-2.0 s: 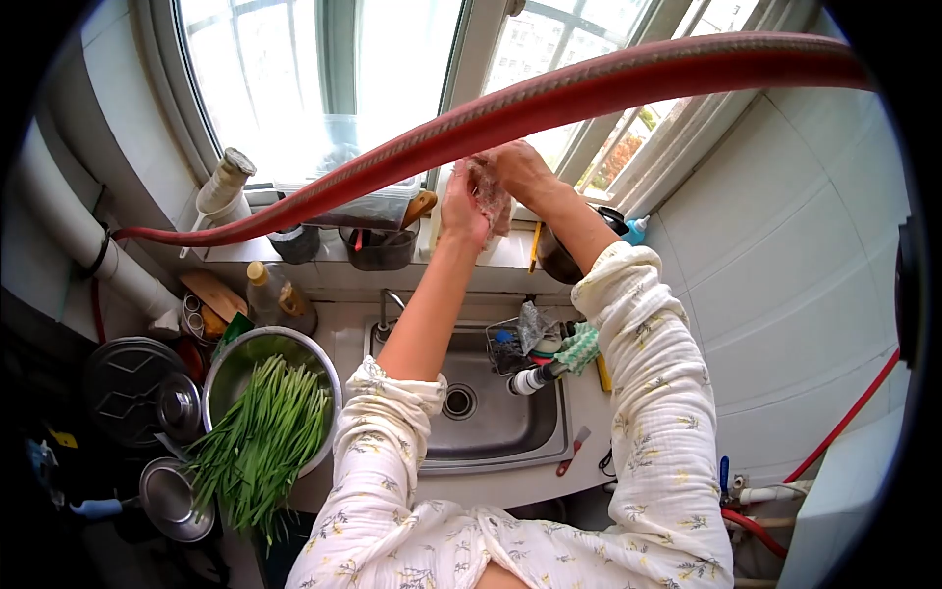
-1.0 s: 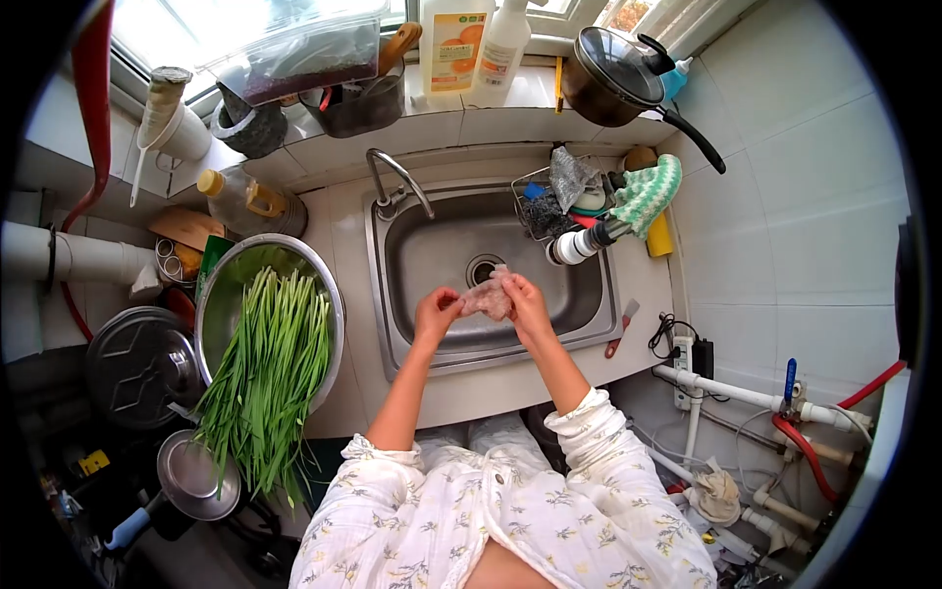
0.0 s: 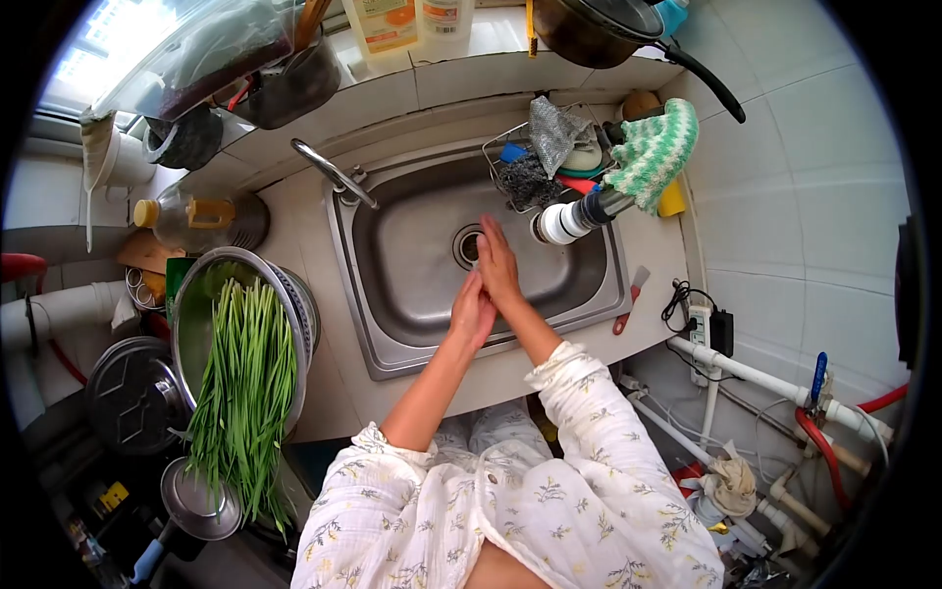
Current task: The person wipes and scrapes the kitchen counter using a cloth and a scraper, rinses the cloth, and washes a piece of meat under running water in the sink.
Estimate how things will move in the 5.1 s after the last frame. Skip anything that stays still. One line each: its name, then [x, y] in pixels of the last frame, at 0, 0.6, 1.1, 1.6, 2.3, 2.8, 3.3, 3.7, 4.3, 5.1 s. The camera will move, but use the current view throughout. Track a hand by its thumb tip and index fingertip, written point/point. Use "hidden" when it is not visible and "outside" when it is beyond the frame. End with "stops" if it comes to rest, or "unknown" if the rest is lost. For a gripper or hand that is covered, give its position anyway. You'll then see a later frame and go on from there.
left hand: [474, 265]/[486, 252] [457, 252]/[471, 241] [469, 258]/[483, 243] [472, 260]/[483, 248] [465, 256]/[482, 246] [467, 250]/[480, 241] [495, 258]/[509, 251] [497, 261]/[514, 254] [490, 256]/[506, 239] [514, 251]/[527, 244]
right hand: [477, 248]/[478, 224] [461, 277]/[461, 249] [475, 243]/[473, 221] [477, 258]/[476, 233] [479, 258]/[479, 234] [473, 269]/[471, 241] [499, 243]/[498, 222] [504, 240]/[501, 222] [497, 259]/[496, 234] [510, 245]/[507, 226]

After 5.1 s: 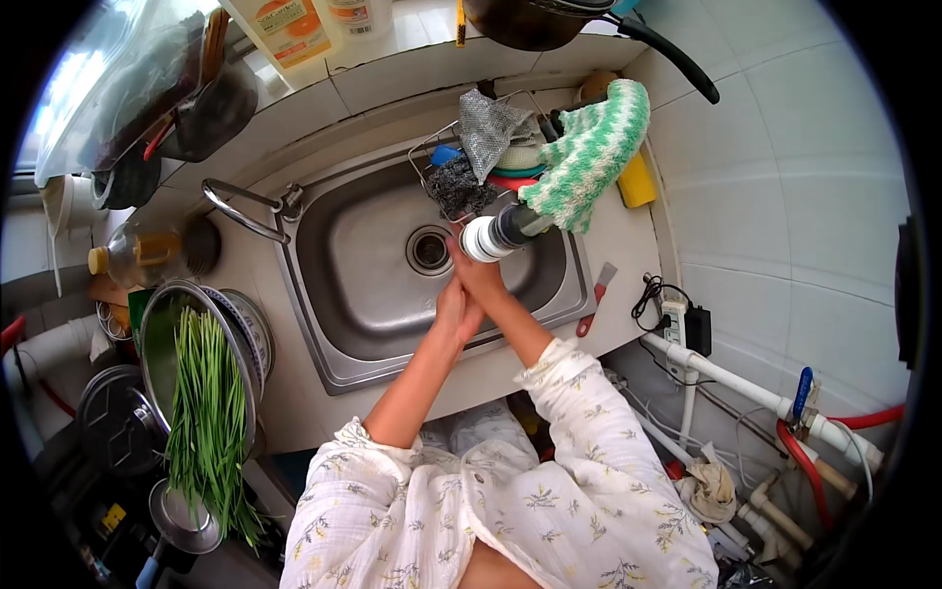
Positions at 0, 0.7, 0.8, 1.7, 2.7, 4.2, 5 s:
small pinkish crumpled cloth: hidden hidden [474, 291] hidden hidden hidden [442, 230]
left hand: [458, 259]/[474, 249] [453, 259]/[466, 244] [454, 262]/[471, 251] [447, 240]/[463, 230] [454, 223]/[465, 221] [465, 199]/[471, 200] [430, 215]/[427, 205]
right hand: [455, 252]/[452, 231] [450, 256]/[448, 242] [459, 256]/[455, 241] [456, 274]/[450, 249] [589, 174]/[592, 165] [594, 169]/[599, 151] [439, 232]/[436, 221]

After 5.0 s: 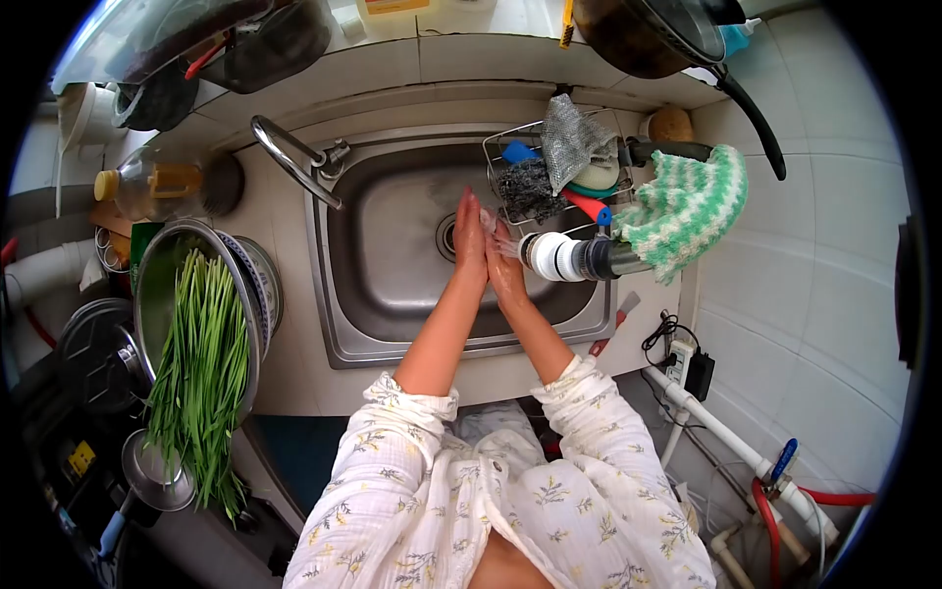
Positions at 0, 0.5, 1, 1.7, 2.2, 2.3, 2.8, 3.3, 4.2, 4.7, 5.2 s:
small pinkish crumpled cloth: [487, 224] hidden hidden hidden hidden hidden [508, 238] [486, 246] [492, 255] stops
left hand: [479, 206]/[476, 194] [505, 216]/[511, 208] [503, 221]/[509, 213] [500, 219]/[507, 213] [495, 211]/[500, 205] [500, 215]/[504, 205] [493, 213]/[505, 214] [461, 228]/[466, 232] [477, 233]/[484, 231] [470, 222]/[486, 229] [473, 216]/[478, 220]
right hand: [485, 226]/[483, 213] [503, 231]/[504, 218] [504, 222]/[502, 213] [520, 236]/[530, 217] [524, 250]/[534, 231] [523, 251]/[536, 232] [503, 257]/[520, 232] [522, 245]/[525, 232] [503, 248]/[505, 235] [497, 264]/[504, 257] [502, 255]/[507, 242]

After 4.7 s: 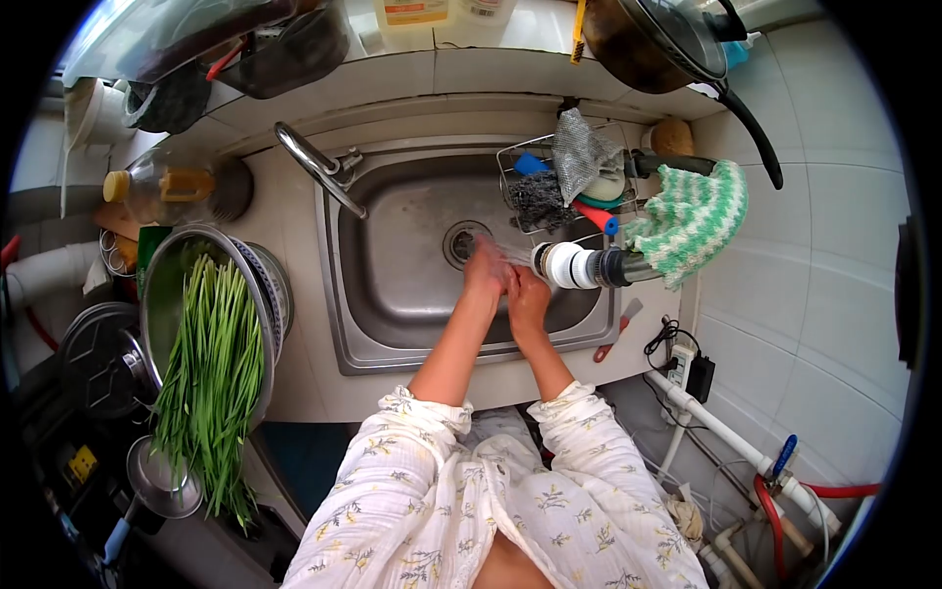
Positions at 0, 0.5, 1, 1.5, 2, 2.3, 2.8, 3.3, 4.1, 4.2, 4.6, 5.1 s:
small pinkish crumpled cloth: [497, 265] [493, 263] [489, 259] [504, 271] hidden hidden hidden hidden [498, 254] [518, 257] [508, 264] [494, 273]
left hand: [478, 230]/[494, 238] [483, 225]/[488, 229] [468, 231]/[486, 237] [494, 246]/[502, 235] [500, 218]/[501, 210] [511, 225]/[518, 218] [512, 234]/[517, 226] [503, 215]/[512, 216] [460, 239]/[459, 230] [466, 241]/[460, 223] [506, 267]/[508, 256] [489, 246]/[507, 257]
right hand: [506, 272]/[512, 265] [510, 263]/[514, 250] [498, 255]/[501, 242] [504, 259]/[506, 242] [505, 240]/[506, 226] [513, 246]/[516, 230] [536, 232]/[536, 219] [541, 249]/[545, 233] [518, 264]/[518, 246] [520, 261]/[517, 246] [543, 237]/[544, 227] [516, 272]/[516, 253]

